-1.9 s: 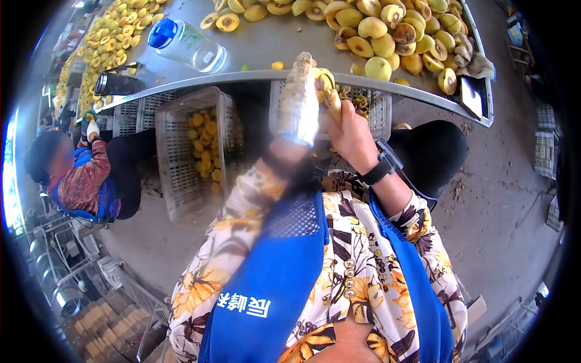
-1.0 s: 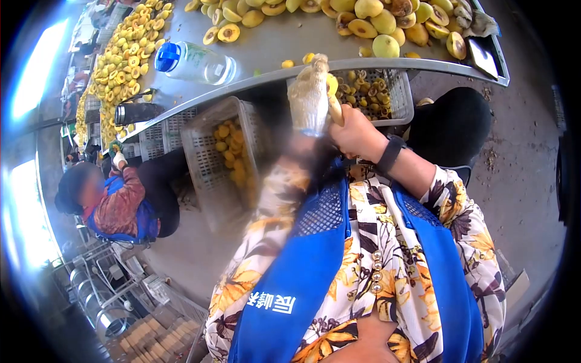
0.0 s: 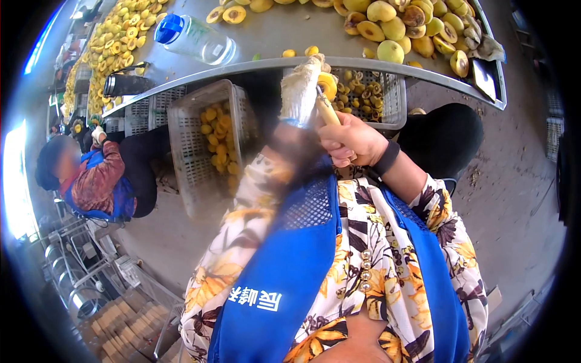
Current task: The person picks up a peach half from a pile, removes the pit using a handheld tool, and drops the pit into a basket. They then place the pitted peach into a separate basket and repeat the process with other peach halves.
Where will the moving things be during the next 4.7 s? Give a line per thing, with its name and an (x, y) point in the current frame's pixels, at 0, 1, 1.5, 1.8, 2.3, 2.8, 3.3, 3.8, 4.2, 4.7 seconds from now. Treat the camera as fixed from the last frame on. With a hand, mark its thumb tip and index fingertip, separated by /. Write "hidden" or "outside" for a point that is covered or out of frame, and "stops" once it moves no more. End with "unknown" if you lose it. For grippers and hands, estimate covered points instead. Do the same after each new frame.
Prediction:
wooden-handled pitting tool: (327, 109) (335, 77) (338, 83) (351, 86) (369, 89) (381, 54) (340, 91) (335, 101) (327, 105) (322, 103)
yellow peach half: (327, 86) (328, 73) (233, 110) hidden hidden hidden hidden hidden hidden hidden
greenish-yellow peach half: (354, 23) (354, 23) (354, 23) (354, 23) (343, 37) (352, 60) (325, 73) (325, 77) (327, 85) (319, 73)
left hand: (317, 57)/(323, 65) (322, 81)/(329, 75) (227, 97)/(231, 98) (304, 23)/(300, 17) (344, 31)/(340, 27) (342, 46)/(345, 42) (304, 45)/(328, 56) (314, 46)/(335, 54) (315, 61)/(327, 60) (309, 47)/(321, 55)
right hand: (322, 133)/(323, 129) (334, 96)/(341, 89) (343, 98)/(349, 93) (349, 97)/(361, 96) (362, 101)/(372, 95) (358, 63)/(356, 59) (340, 110)/(349, 102) (326, 120)/(332, 122) (322, 125)/(322, 127) (317, 123)/(314, 126)

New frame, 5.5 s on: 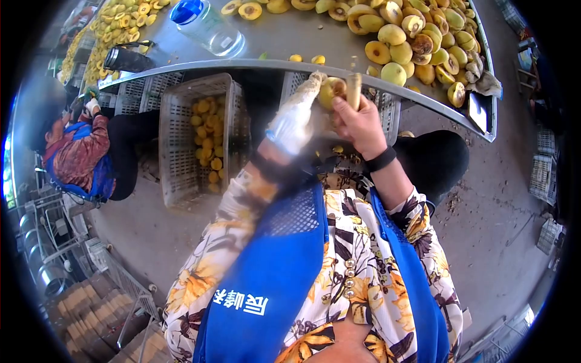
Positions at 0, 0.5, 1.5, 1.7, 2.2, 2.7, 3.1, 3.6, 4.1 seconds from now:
wooden-handled pitting tool: (353, 89) (336, 105) (335, 99) (346, 118) (349, 112) (370, 116) (393, 91) (345, 82) (336, 101)
greenish-yellow peach half: (332, 93) (309, 99) (303, 97) (294, 96) hidden hidden hidden hidden hidden
yellow peach half: (339, 11) (339, 11) (339, 11) (339, 11) (339, 11) (349, 5) (346, 34) (322, 76) (330, 80)
left hand: (312, 78)/(327, 77) (299, 81)/(308, 84) (290, 74)/(301, 74) (276, 74)/(287, 77) (254, 47)/(252, 46) (351, 8)/outside (346, 28)/(339, 17) (302, 60)/(325, 61) (309, 66)/(325, 63)
right hand: (337, 97)/(337, 96) (337, 116)/(347, 103) (340, 112)/(350, 113) (344, 123)/(356, 127) (345, 123)/(357, 123) (362, 125)/(374, 126) (376, 98)/(392, 81) (334, 92)/(346, 87) (332, 119)/(341, 114)

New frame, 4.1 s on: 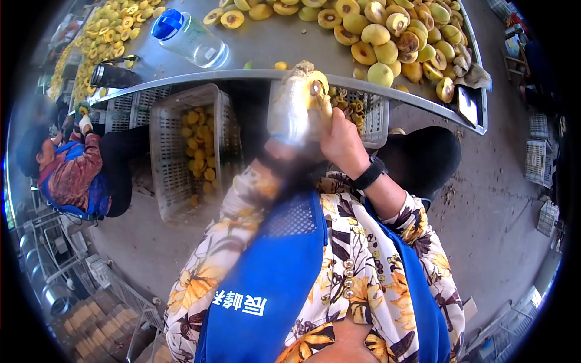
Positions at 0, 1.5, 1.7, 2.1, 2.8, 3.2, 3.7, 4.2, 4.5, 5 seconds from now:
wooden-handled pitting tool: (324, 107) (311, 118) (310, 115) (315, 118) (339, 130) (374, 81) (341, 106) (330, 120) (320, 119) (323, 127)
yellow peach half: (317, 86) (317, 95) (316, 93) (265, 81) hidden hidden hidden hidden hidden hidden
yellow peach half: (345, 34) (345, 34) (345, 34) (345, 34) (346, 31) (347, 65) (320, 89) (330, 97) (315, 97) (322, 104)
left hand: (295, 74)/(311, 70) (305, 71)/(315, 74) (306, 69)/(313, 70) (244, 66)/(265, 68) (345, 36)/(346, 33) (341, 81)/(347, 61) (298, 62)/(319, 70) (325, 72)/(330, 78) (302, 68)/(315, 76) (315, 78)/(324, 81)
right hand: (321, 126)/(330, 121) (305, 138)/(304, 137) (310, 138)/(305, 135) (314, 141)/(307, 139) (339, 140)/(344, 135) (364, 85)/(361, 84) (332, 117)/(345, 112) (323, 134)/(331, 122) (312, 134)/(316, 133) (318, 142)/(318, 140)

